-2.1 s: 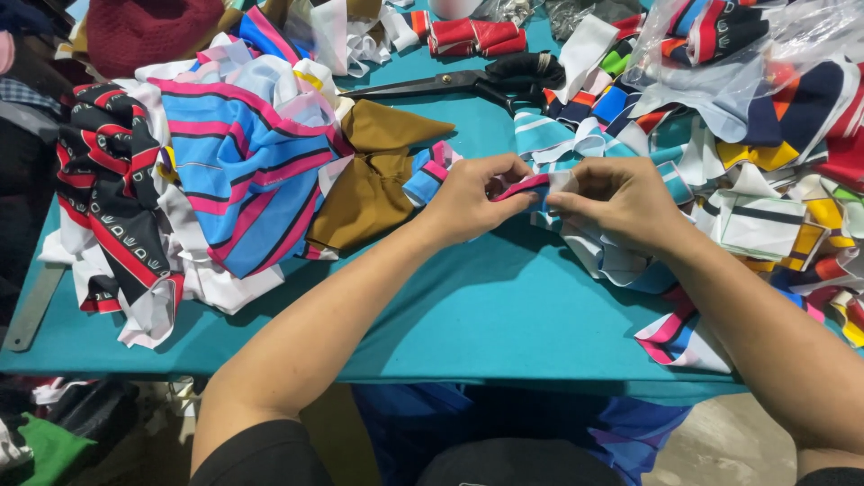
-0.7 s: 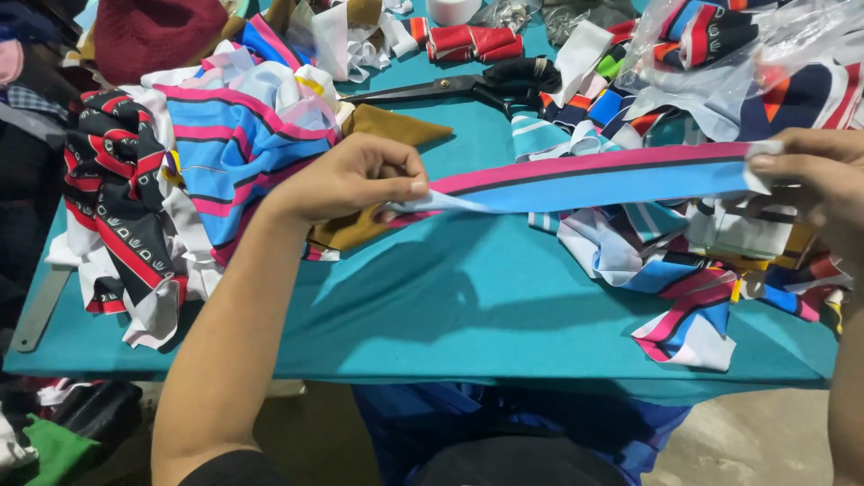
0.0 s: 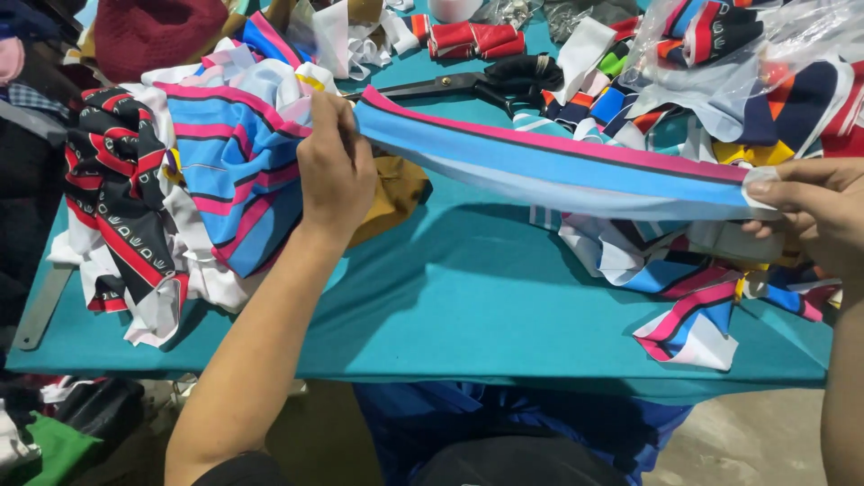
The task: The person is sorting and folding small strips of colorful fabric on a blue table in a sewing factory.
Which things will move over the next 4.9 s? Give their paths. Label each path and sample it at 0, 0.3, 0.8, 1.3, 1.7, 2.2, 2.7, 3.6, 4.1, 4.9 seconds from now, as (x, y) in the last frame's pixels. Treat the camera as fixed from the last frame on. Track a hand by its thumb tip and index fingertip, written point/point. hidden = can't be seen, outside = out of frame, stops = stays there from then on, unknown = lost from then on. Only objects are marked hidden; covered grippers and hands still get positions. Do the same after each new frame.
blue strip with pink and black stripes: (556, 171) (563, 186) (559, 192) (560, 220) (583, 221) (599, 209) (531, 225) (502, 230) (516, 229) (560, 217)
left hand: (348, 130)/(349, 130) (367, 143)/(403, 137) (383, 168)/(385, 153) (378, 233)/(393, 210) (451, 235)/(461, 200) (520, 294)/(531, 245) (455, 183)/(457, 193) (465, 227)/(461, 212) (482, 235)/(490, 212) (519, 260)/(529, 243)
right hand: (744, 186)/(744, 187) (740, 195)/(746, 192) (731, 199)/(732, 196) (727, 205)/(734, 200) (731, 195)/(736, 195) (782, 150)/(775, 148) (601, 185)/(591, 177) (559, 206)/(540, 162) (551, 218)/(562, 225) (590, 191)/(587, 185)

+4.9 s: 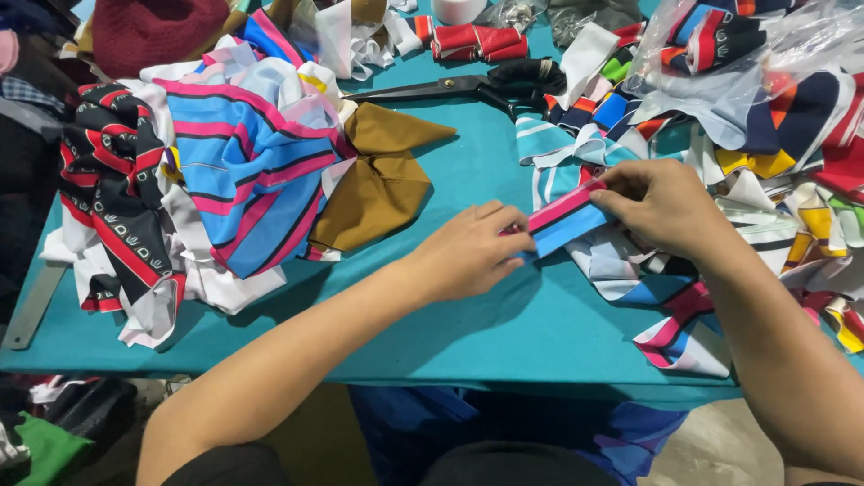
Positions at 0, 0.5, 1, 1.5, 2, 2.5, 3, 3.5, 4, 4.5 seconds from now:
blue strip with pink and black stripes: (562, 223) (543, 234) (500, 257) (502, 255) (519, 245) (529, 242) (511, 260) (517, 256) (530, 250) (538, 233)
left hand: (520, 265)/(531, 248) (494, 268)/(503, 245) (490, 226)/(486, 222) (490, 233)/(488, 230) (517, 253)/(512, 206) (539, 252)/(525, 218) (518, 217)/(526, 215) (532, 217)/(540, 204) (535, 219)/(544, 205) (536, 210)/(538, 198)
right hand: (592, 197)/(589, 191) (592, 197)/(589, 188) (513, 229)/(511, 221) (540, 281)/(531, 250) (594, 244)/(588, 212) (560, 178)/(573, 206) (544, 219)/(540, 220) (539, 236)/(531, 234) (544, 219)/(541, 215) (541, 211)/(539, 211)

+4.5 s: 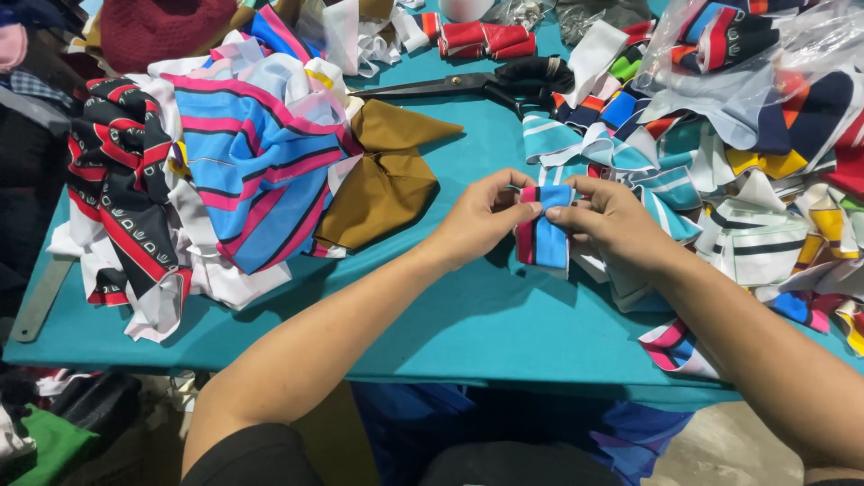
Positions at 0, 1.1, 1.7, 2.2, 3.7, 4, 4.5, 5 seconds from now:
blue strip with pink and black stripes: (544, 229) (541, 225) (541, 228) (541, 215) (545, 199) (548, 198) (556, 196) (622, 154)
left hand: (542, 207)/(544, 194) (524, 193)/(539, 194) (536, 212)/(536, 188) (530, 212)/(536, 200) (536, 208)/(535, 191) (538, 205)/(543, 199) (548, 193)/(549, 199) (618, 133)/(602, 172)
right hand: (547, 208)/(545, 208) (559, 201)/(543, 190) (552, 209)/(546, 198) (548, 211)/(543, 194) (546, 209)/(541, 194) (550, 204)/(546, 190) (557, 202)/(552, 180) (630, 148)/(624, 140)

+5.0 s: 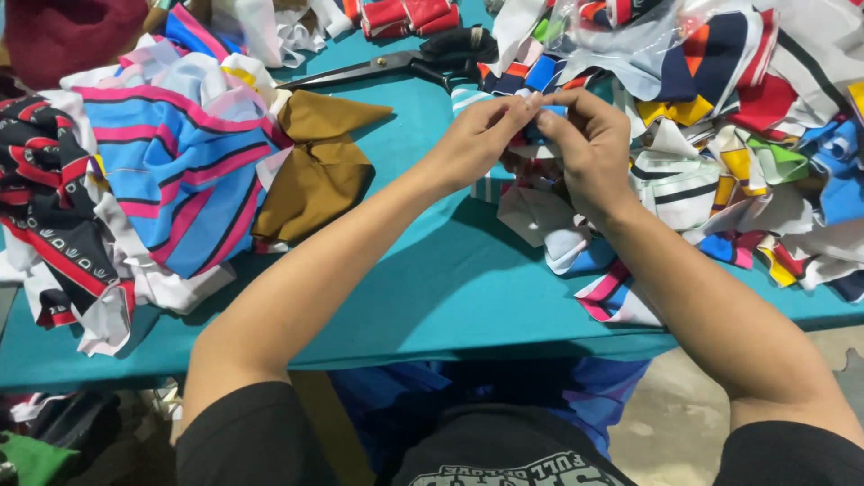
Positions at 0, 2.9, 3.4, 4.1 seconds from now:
clear plastic bag of fabric rolls: (641, 24) hidden (679, 2) (679, 2)
left hand: (529, 98)/(525, 138) outside (541, 163)/(536, 154) (554, 167)/(549, 159)

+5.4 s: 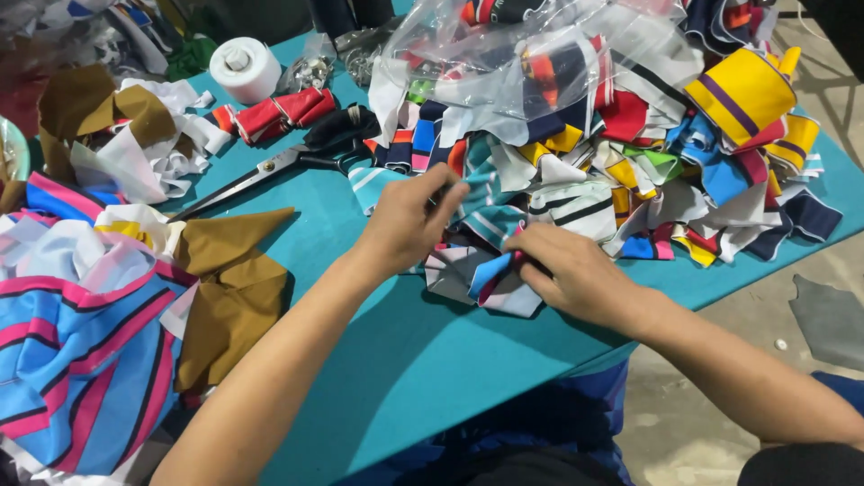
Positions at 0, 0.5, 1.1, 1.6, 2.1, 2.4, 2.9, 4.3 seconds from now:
blue and pink strip with white end: (499, 274) (491, 279) (474, 319) stops
teal strip with white stripes: (483, 200) (389, 229) (297, 270) (317, 274) (332, 283) (340, 286) (310, 291) (358, 276)
left hand: (463, 194)/(459, 196) (384, 216)/(397, 222) (263, 224)/(258, 215) (300, 232)/(280, 211) (367, 261)/(362, 227) (330, 255)/(349, 289) (391, 292)/(375, 297) (399, 278)/(394, 274)
right hand: (519, 265)/(504, 247) (475, 244)/(450, 228) (383, 276)/(380, 272) (391, 256)/(377, 248) (380, 244)/(371, 237) (389, 254)/(376, 232) (353, 282)/(335, 226) (417, 257)/(411, 245)

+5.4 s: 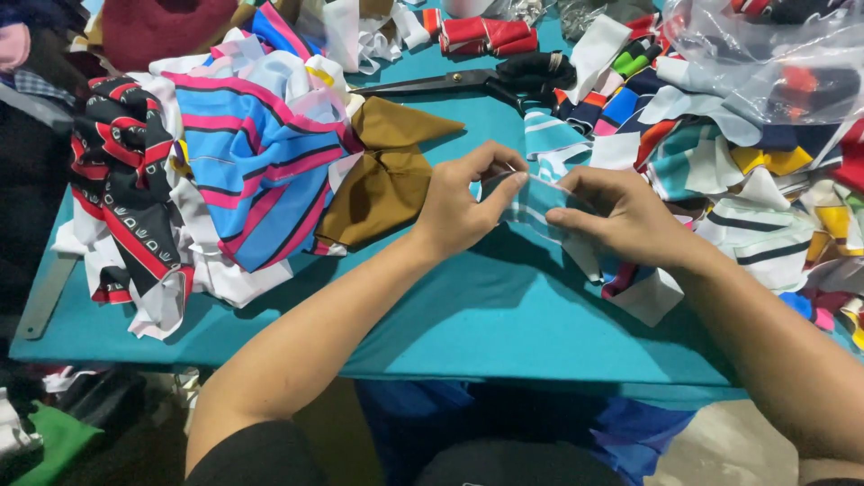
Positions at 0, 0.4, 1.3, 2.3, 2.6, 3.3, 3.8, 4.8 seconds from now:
teal strip with white stripes: (537, 205) (537, 185) (562, 211) (546, 188) (520, 205) (513, 172) (537, 210) (507, 215)
left hand: (523, 174)/(526, 172) (511, 183)/(533, 140) (536, 197)/(552, 176) (502, 167)/(517, 160) (484, 151)/(499, 167) (466, 140)/(495, 128) (488, 195)/(515, 97) (460, 200)/(447, 206)
right hand: (548, 211)/(542, 208) (545, 173)/(528, 160) (564, 200)/(547, 210) (579, 200)/(564, 206) (542, 228)/(527, 210) (539, 200)/(539, 208) (544, 185)/(538, 194) (568, 203)/(556, 205)

